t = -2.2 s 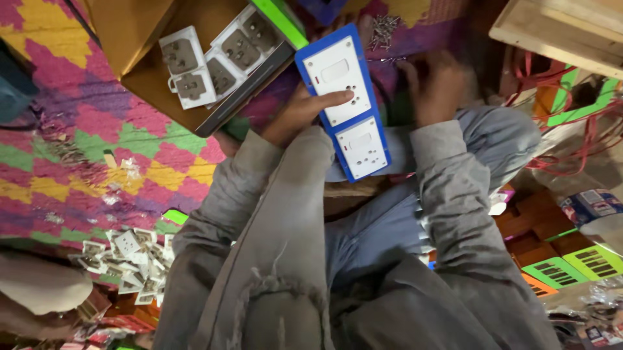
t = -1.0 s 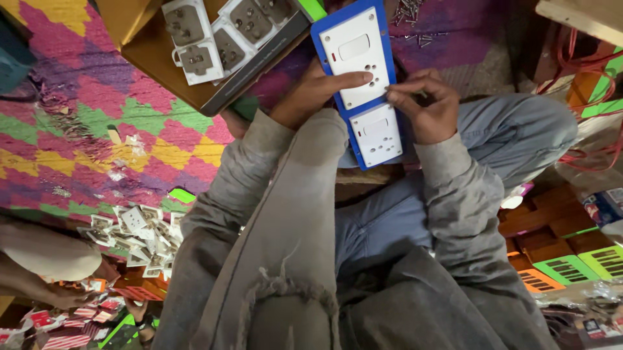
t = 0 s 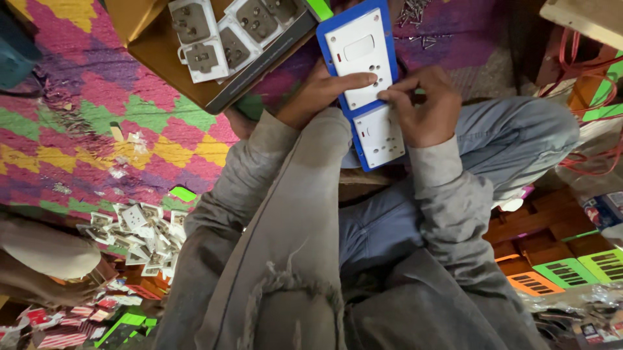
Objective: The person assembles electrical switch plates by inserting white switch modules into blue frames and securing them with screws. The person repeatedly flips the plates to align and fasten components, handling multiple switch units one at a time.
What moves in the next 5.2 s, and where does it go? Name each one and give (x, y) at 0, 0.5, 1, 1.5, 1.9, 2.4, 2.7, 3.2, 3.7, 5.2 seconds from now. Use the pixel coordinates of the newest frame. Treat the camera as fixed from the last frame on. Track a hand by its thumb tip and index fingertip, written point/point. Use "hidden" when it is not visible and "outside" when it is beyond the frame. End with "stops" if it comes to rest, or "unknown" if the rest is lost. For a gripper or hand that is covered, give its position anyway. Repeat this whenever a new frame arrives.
left hand: (374, 79)/(380, 53) (384, 77)/(387, 49) (380, 74)/(383, 54) (380, 76)/(384, 60) (383, 75)/(386, 53) (382, 76)/(384, 53) (381, 76)/(384, 56) (380, 77)/(384, 57) (383, 74)/(387, 56) (387, 94)/(390, 61)
right hand: (386, 93)/(397, 90) (381, 93)/(398, 75) (387, 96)/(388, 87) (389, 99)/(398, 82) (389, 95)/(406, 89) (388, 88)/(411, 83) (387, 93)/(410, 88) (388, 92)/(413, 86) (389, 88)/(411, 82) (407, 87)/(405, 82)

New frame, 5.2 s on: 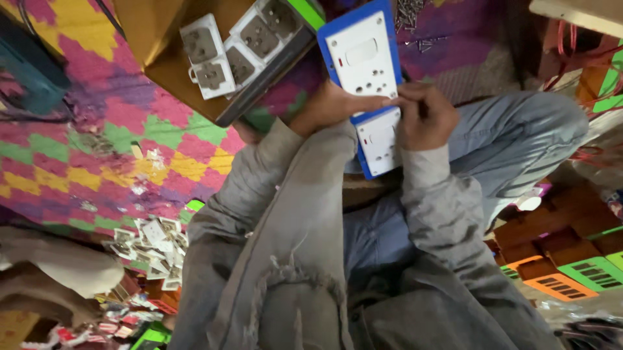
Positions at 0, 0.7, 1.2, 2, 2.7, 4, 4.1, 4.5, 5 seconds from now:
blue plate with two white switch sockets: (366, 89) (353, 130) (355, 220) (370, 217) (364, 216) (332, 84) (330, 75) (357, 66) (364, 87)
left hand: (389, 101)/(390, 69) (396, 159)/(415, 119) (345, 246)/(370, 246) (325, 237)/(332, 290) (303, 251)/(316, 284) (324, 139)/(327, 77) (311, 135)/(310, 70) (338, 104)/(332, 26) (372, 96)/(372, 60)
right hand: (407, 93)/(405, 88) (417, 156)/(439, 151) (393, 242)/(457, 251) (437, 275)/(417, 274) (429, 283)/(417, 277) (400, 114)/(421, 87) (394, 105)/(408, 78) (399, 72)/(390, 60) (392, 99)/(387, 88)

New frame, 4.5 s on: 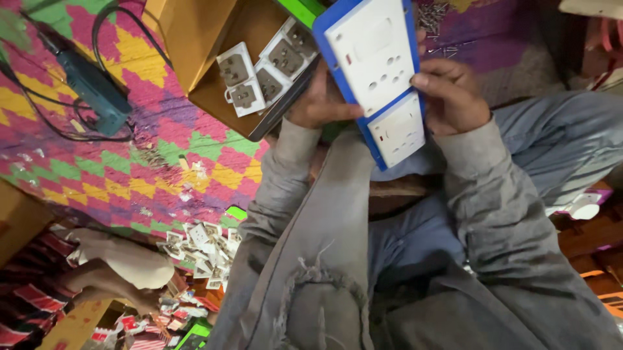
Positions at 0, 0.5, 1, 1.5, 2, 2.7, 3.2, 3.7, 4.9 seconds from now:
blue plate with two white switch sockets: (378, 78) (388, 96) (389, 90) (395, 92) (395, 93) (396, 93) (404, 88) (440, 112) (396, 16)
left hand: (361, 115)/(352, 41) (395, 105)/(395, 69) (372, 75)/(385, 58) (387, 79)/(395, 66) (388, 80)/(396, 68) (388, 76)/(395, 63) (400, 68)/(403, 48) (411, 110)/(468, 86) (337, 86)/(385, 35)
right hand: (419, 81)/(411, 69) (417, 106)/(412, 95) (418, 87)/(413, 79) (422, 88)/(414, 79) (420, 93)/(415, 83) (421, 91)/(419, 82) (449, 105)/(439, 110) (497, 115)/(488, 118) (445, 38)/(448, 33)

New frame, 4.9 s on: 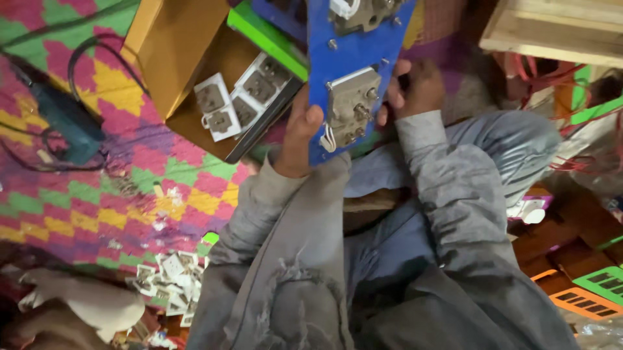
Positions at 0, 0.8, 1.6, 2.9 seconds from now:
blue plate with two white switch sockets: (355, 58) (327, 56) (325, 57) (319, 53)
left hand: (310, 113)/(348, 72) (293, 106)/(335, 75) (292, 97)/(330, 81) (283, 98)/(329, 86)
right hand: (399, 74)/(402, 70) (411, 68)/(419, 55) (351, 75)/(355, 64) (349, 89)/(348, 69)

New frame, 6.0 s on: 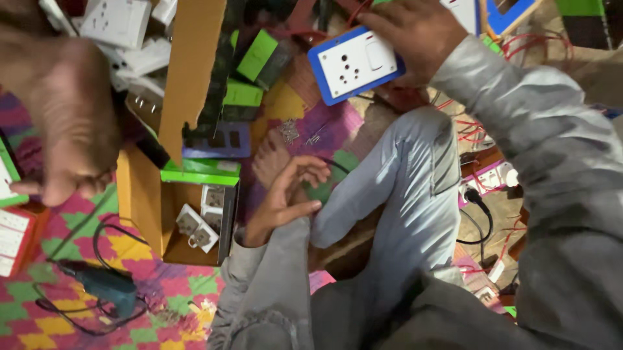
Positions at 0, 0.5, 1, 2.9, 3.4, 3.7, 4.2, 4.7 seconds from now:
blue plate with two white switch sockets: (399, 49) (429, 34) hidden hidden hidden hidden hidden hidden
empty blue frame with two cutouts: hidden hidden hidden (448, 30) (372, 58) (384, 59) (389, 53) (382, 58)
wooden box with orange sides: hidden hidden hidden (413, 39) (377, 60) (382, 55) (387, 53) (382, 53)
left hand: (319, 207)/(320, 165) (302, 169)/(307, 155) (292, 159)/(298, 148) (287, 156)/(294, 148) (289, 155)/(296, 148) (288, 158)/(294, 150) (288, 156)/(295, 149) (325, 82)/(289, 43)
right hand: (387, 80)/(364, 16) (416, 75)/(418, 5) (492, 5)/outside (448, 75)/outside (351, 111)/(339, 55) (402, 91)/(405, 69) (423, 85)/(415, 72) (421, 85)/(408, 74)

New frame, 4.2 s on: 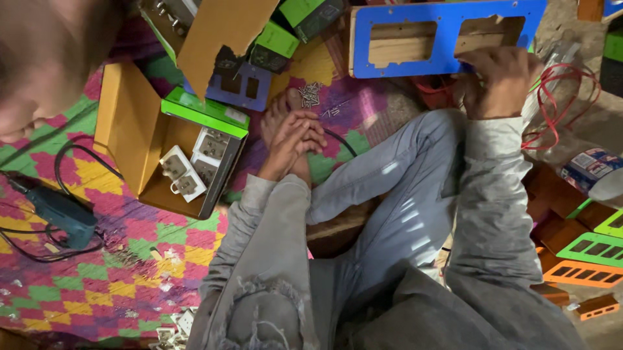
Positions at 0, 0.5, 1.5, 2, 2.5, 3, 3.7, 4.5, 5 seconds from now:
empty blue frame with two cutouts: (446, 39) (443, 40) (442, 59) (525, 63) (463, 41) (471, 51) (311, 138) (297, 146) (241, 157)
wooden box with orange sides: (443, 39) (443, 36) (439, 53) (535, 83) (448, 41) (454, 37) (435, 64) (433, 60) (436, 51)
left hand: (307, 121)/(314, 116) (380, 49)/outside (377, 107)/(355, 74) (385, 158)/(394, 124) (315, 138)/(301, 125) (322, 137)/(313, 121) (260, 149)/(272, 134) (256, 166)/(260, 144) (204, 200)/(203, 172)
right hand: (468, 84)/(467, 67) (464, 84)/(457, 68) (483, 101)/(516, 71) (467, 105)/(527, 76) (466, 65)/(469, 3) (465, 85)/(476, 18) (336, 154)/(327, 104) (393, 72)/(413, 57) (346, 111)/(350, 106)

